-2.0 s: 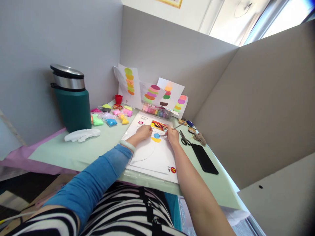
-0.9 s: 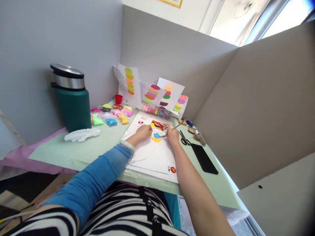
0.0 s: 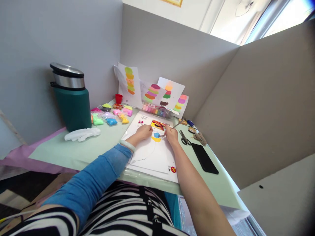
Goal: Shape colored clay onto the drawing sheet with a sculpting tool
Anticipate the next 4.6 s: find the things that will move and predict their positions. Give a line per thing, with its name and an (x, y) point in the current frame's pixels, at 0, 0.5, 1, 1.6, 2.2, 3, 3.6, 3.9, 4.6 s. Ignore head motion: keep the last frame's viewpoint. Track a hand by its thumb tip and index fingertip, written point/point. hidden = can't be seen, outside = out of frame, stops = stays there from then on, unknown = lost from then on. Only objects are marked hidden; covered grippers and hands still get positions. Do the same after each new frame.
right hand: (167, 126)/(164, 134) (168, 126)/(164, 134) (167, 126)/(164, 134) (164, 126)/(163, 134) (162, 128)/(161, 135) (164, 127)/(163, 134) (164, 127)/(162, 134) (162, 127)/(162, 135) (161, 127)/(161, 135)

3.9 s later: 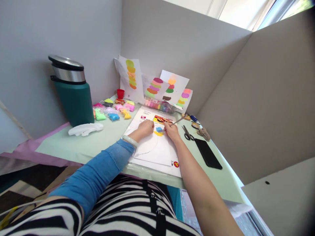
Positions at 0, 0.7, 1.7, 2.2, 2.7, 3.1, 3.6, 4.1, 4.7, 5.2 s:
left hand: (151, 128)/(153, 128) (152, 128)/(153, 128) (152, 128)/(152, 128) (152, 128)/(152, 128) (152, 128)/(153, 128) (152, 128)/(153, 128) (151, 128)/(153, 128) (151, 128)/(153, 128) (151, 128)/(153, 128) (158, 124)/(158, 125)

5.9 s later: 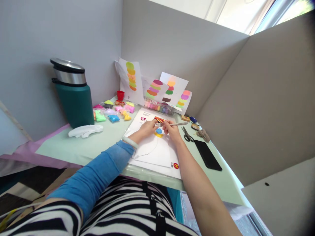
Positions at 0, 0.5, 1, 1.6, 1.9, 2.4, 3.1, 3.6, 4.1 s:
metal sculpting tool: (173, 125) (168, 124) (159, 117) (154, 118) (150, 118) (153, 120) stops
left hand: (157, 127)/(158, 125) (161, 133)/(160, 135) (158, 125)/(158, 128) (157, 128)/(159, 128) (156, 128)/(158, 128) (157, 130)/(157, 130) stops

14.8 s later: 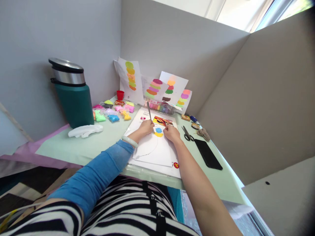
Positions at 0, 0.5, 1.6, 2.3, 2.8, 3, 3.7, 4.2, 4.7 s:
metal sculpting tool: (150, 117) (151, 117) (152, 117) (155, 117) (156, 116) (157, 115) (167, 121) (170, 121) hidden
left hand: (153, 125)/(153, 126) (152, 128)/(154, 126) (153, 126)/(154, 126) (154, 125)/(156, 126) (155, 124)/(158, 124) (157, 122)/(159, 123) (162, 128)/(163, 129) (159, 125)/(159, 128) (156, 122)/(155, 126)
right hand: (165, 130)/(165, 131) (165, 130)/(165, 131) (165, 130)/(165, 131) (165, 130)/(165, 131) (165, 130)/(165, 131) (165, 130)/(165, 131) (163, 122)/(162, 127) (167, 120)/(166, 128) unknown

